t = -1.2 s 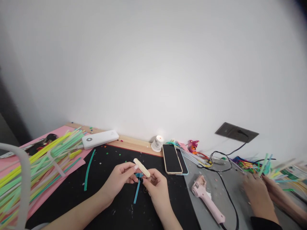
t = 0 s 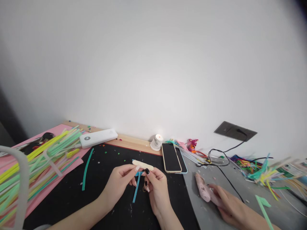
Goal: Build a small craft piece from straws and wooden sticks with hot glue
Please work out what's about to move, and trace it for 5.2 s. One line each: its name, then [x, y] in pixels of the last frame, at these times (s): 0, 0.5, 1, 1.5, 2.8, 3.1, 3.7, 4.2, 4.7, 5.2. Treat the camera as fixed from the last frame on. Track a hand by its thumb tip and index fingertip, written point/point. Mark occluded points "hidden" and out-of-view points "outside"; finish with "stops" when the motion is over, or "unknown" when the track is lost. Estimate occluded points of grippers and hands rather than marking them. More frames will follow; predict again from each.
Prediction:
wooden craft sticks: [142, 165] [148, 165] [147, 166] [146, 167] [151, 165] [152, 165] [166, 161] [146, 169] [143, 168] [142, 173]
left hand: [140, 167]/[143, 172] [139, 166]/[142, 166] [138, 168]/[139, 162] [138, 169]/[139, 164] [124, 154]/[122, 166] [124, 152]/[125, 160] [127, 154]/[121, 164] [142, 173]/[144, 168] [142, 171]/[144, 174] [141, 174]/[141, 180]
right hand: [147, 170]/[145, 173] [153, 168]/[152, 172] [152, 169]/[151, 174] [151, 171]/[150, 174] [156, 169]/[155, 173] [156, 170]/[155, 173] [172, 168]/[171, 169] [152, 172]/[151, 176] [147, 173]/[146, 177] [147, 176]/[144, 180]

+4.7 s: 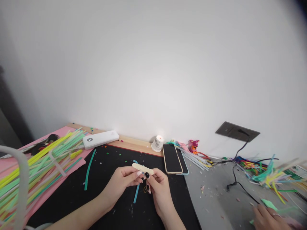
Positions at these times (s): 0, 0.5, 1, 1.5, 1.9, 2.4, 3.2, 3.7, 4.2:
wooden craft sticks: [143, 169] [143, 174] [142, 196] [142, 200] [144, 190] [143, 184] stops
left hand: [142, 171]/[144, 175] [141, 174]/[141, 180] [141, 195]/[141, 200] [141, 199]/[140, 203] [143, 187]/[139, 191] [144, 182]/[147, 181] [144, 182]/[148, 185] [144, 181]/[147, 184] [144, 182]/[143, 186]
right hand: [147, 173]/[147, 178] [147, 176]/[144, 181] [146, 193]/[142, 193] [145, 198]/[144, 197] [147, 188]/[146, 192] [145, 183]/[145, 189] stops

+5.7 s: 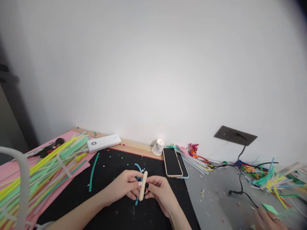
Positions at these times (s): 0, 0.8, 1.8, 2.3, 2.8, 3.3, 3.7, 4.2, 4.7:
wooden craft sticks: [143, 186] [144, 184] [149, 176] [149, 176] [149, 175] [153, 172] [149, 174] [148, 176] [147, 176]
left hand: [145, 184]/[148, 179] [145, 181]/[145, 179] [145, 179]/[144, 187] [145, 179]/[143, 187] [145, 179]/[142, 186] [143, 175]/[142, 182] [144, 177]/[143, 185] stops
right hand: [145, 185]/[143, 183] [146, 183]/[144, 180] [152, 176]/[151, 174] [152, 176]/[151, 174] [152, 176]/[151, 174] [156, 173]/[156, 172] [152, 175]/[152, 174] [150, 175]/[150, 175] [149, 175]/[149, 175]

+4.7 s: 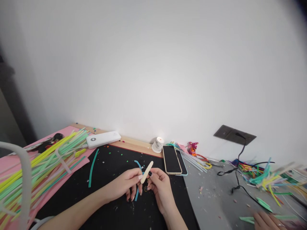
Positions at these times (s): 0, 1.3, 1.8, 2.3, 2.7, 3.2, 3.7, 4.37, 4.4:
right hand: [150, 172]/[149, 171] [150, 174]/[149, 173] [150, 173]/[149, 173] [149, 173]/[148, 174] [148, 174]/[148, 174] [149, 174]/[147, 174] [150, 179]/[145, 173] [152, 175]/[149, 179] [153, 175]/[150, 179]

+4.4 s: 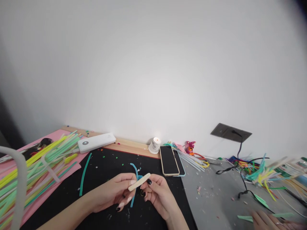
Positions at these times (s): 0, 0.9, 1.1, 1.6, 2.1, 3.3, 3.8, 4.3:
wooden craft sticks: [139, 182] [139, 182] [139, 182] [139, 181] [143, 171] [137, 173] [134, 173] [135, 175]
left hand: [138, 181]/[132, 189] [138, 180]/[132, 187] [138, 181]/[133, 188] [139, 180]/[133, 188] [135, 172]/[137, 172] [136, 176]/[137, 170] [137, 175]/[139, 173] [137, 175]/[137, 179]
right hand: [148, 180]/[145, 183] [150, 181]/[146, 179] [149, 180]/[145, 178] [150, 177]/[148, 181] [152, 173]/[152, 177] [145, 176]/[146, 182] [141, 179]/[142, 186] [139, 190]/[135, 189]

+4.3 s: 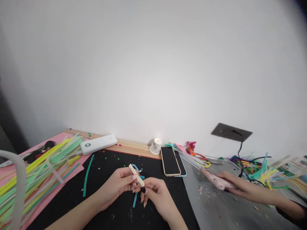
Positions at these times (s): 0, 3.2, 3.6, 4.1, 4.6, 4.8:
wooden craft sticks: [137, 175] [126, 157] [126, 156] [128, 158] [129, 159] [130, 158]
red-handled scissors: hidden [151, 179] [147, 182] [145, 186] [145, 184] [146, 183]
left hand: [139, 175]/[139, 179] [127, 159]/[128, 153] [127, 158]/[129, 156] [129, 161]/[131, 158] [130, 163]/[132, 156] [131, 162]/[133, 155]
right hand: [141, 189]/[137, 188] [144, 182]/[149, 187] [144, 190]/[150, 192] [140, 193]/[148, 196] [142, 192]/[150, 194] [141, 188]/[151, 194]

